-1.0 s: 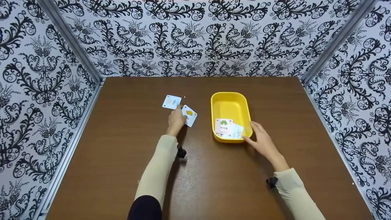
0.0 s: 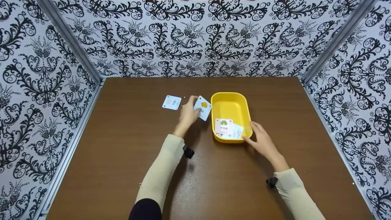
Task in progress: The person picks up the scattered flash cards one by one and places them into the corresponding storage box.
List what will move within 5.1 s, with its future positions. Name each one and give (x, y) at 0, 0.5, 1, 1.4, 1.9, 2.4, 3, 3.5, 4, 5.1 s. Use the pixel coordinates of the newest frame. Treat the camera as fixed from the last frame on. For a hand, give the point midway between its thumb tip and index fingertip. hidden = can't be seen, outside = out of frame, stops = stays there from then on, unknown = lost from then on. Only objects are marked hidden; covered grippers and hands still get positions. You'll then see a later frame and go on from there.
flash card with yellow duck picture: (202, 108) (219, 118) (228, 127) (232, 130) stops
pale blue flash card: (172, 103) (172, 103) (172, 103) (172, 103) (172, 103) (172, 103) (172, 103) (173, 109) (174, 111) (181, 113)
left hand: (200, 105) (217, 113) (227, 123) (227, 125) (225, 119) (206, 108) (184, 110) (180, 114) (174, 114) (176, 108)

